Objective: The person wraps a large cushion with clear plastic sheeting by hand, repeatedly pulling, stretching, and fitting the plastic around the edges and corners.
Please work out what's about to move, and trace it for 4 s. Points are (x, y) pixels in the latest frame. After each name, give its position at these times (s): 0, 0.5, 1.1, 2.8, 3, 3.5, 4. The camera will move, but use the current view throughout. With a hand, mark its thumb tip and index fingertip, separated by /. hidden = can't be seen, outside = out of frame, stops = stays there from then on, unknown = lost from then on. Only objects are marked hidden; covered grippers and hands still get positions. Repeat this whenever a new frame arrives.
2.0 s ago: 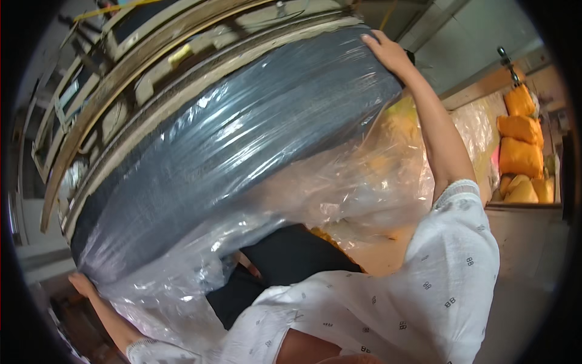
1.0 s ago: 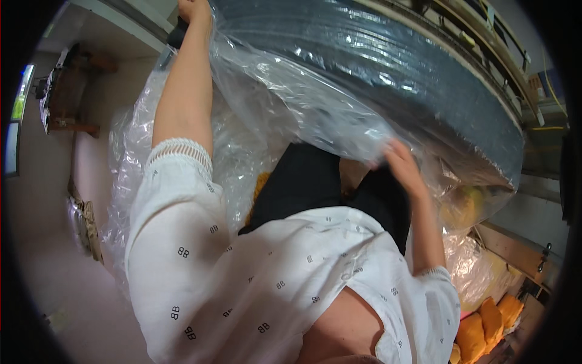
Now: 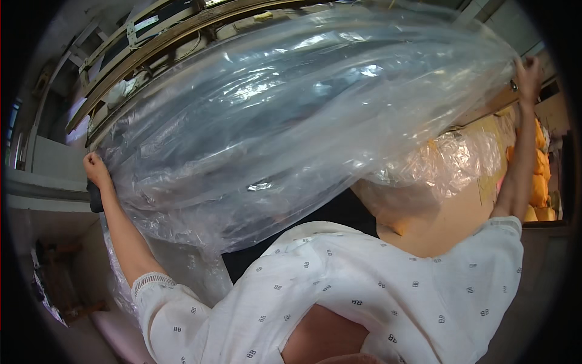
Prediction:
clear plastic sheet: (282, 127) (270, 143) (247, 181) (240, 146) (242, 132) (243, 131) (250, 115)
left hand: (92, 154)/(92, 155) (86, 186)/(84, 186) (83, 184)/(81, 185) (97, 141)/(96, 142) (101, 127)/(102, 128) (95, 132)/(100, 134) (87, 144)/(90, 144)
right hand: (519, 60)/(525, 59) (375, 65)/(382, 50) (349, 128)/(357, 116) (362, 17)/(365, 17) (365, 18)/(368, 19) (370, 16)/(376, 22) (386, 13)/(381, 19)

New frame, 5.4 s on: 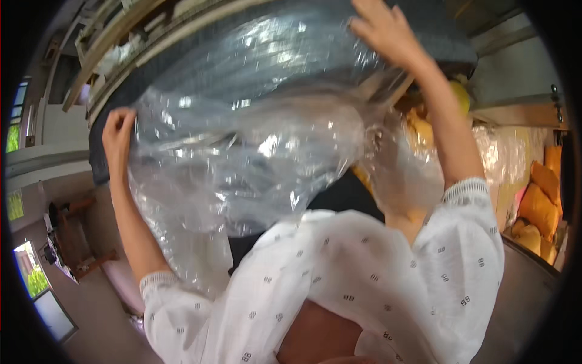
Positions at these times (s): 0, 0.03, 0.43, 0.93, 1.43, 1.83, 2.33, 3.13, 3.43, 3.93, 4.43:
clear plastic sheet: (259, 132) (257, 132) (239, 153) (240, 144) (255, 107) (247, 94) (263, 126) (236, 99) (238, 96) (232, 102) (223, 109)
left hand: (132, 117)/(130, 118) (134, 107)/(133, 108) (124, 90)/(118, 94) (124, 89)/(119, 92) (123, 92)/(121, 96) (118, 101)/(119, 101) (140, 221)/(138, 223) (112, 82)/(113, 81) (117, 72)/(116, 79) (99, 92)/(108, 93) (88, 158)/(94, 160)
right hand: (361, 21)/(363, 1) (364, 15)/outside (370, 138)/(376, 122) (359, 117)/(350, 118) (389, 46)/(379, 53) outside (342, 3)/(353, 1) outside outside outside (346, 1)/(343, 7)

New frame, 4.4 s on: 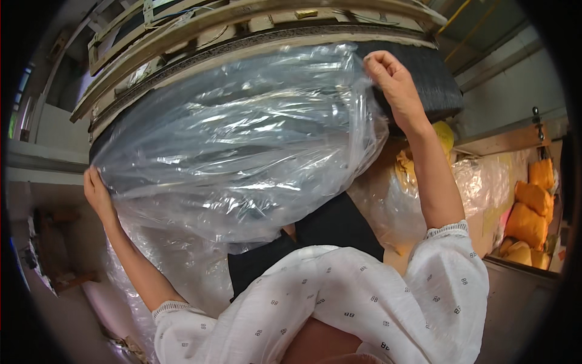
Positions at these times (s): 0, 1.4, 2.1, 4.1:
clear plastic sheet: (250, 146) (256, 298) (339, 153) (227, 152)
right hand: (370, 62)/(365, 65) (358, 118)/(342, 120) (465, 72)/(468, 62) (333, 180)/(335, 161)

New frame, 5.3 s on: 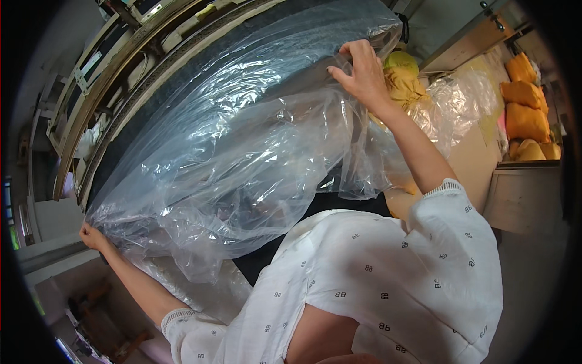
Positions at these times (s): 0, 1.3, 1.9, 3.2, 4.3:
clear plastic sheet: (250, 155) (242, 146) (239, 164) (216, 151) (231, 142)
left hand: (83, 222)/(84, 225) (82, 231)/(83, 232) (98, 313)/(96, 305) (83, 181)/(85, 184) (77, 256)/(71, 255)
right hand: (337, 64)/(345, 54) (306, 15)/(309, 17) (280, 29)/(284, 25) outside (323, 34)/(316, 16)

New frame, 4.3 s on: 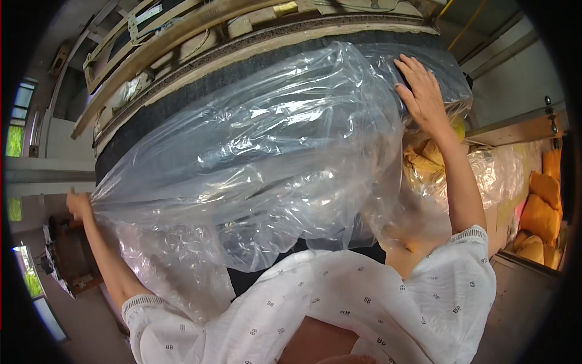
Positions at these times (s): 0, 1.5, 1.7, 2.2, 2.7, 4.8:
clear plastic sheet: (268, 155) (251, 188) (260, 183) (273, 154) (264, 157) (254, 146)
left hand: (75, 192)/(70, 189) (152, 117)/(149, 114) (153, 118)/(151, 118) (155, 123)/(153, 124) (118, 164)/(117, 162) (133, 108)/(131, 110)
right hand: (398, 84)/(398, 61) (324, 243)/(312, 225) (353, 211)/(345, 204) (422, 80)/(425, 82) (370, 86)/(378, 66) (381, 8)/(387, 20)

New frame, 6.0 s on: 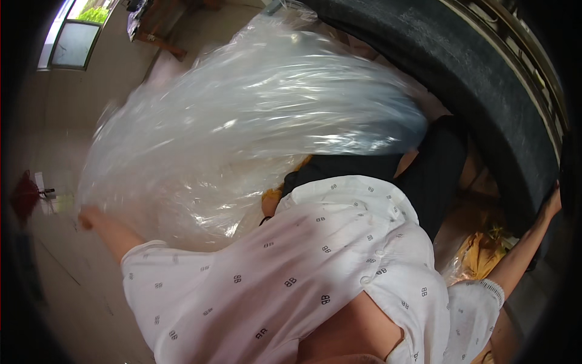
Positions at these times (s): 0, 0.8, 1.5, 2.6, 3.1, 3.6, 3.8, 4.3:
clear plastic sheet: (246, 127) (256, 124) (251, 131) (263, 120) (226, 116) (268, 102) stops
left hand: (90, 192)/(95, 185) (353, 102)/(348, 101) (263, 153)/(257, 148) (341, 150)/(337, 151) (136, 146)/(140, 143) (140, 142)/(147, 140) (227, 69)/(230, 72) (271, 28)/(266, 30)
right hand: (561, 186)/(561, 185) (561, 205)/(561, 205) (557, 211)/(562, 207) (549, 221)/(554, 214) unknown

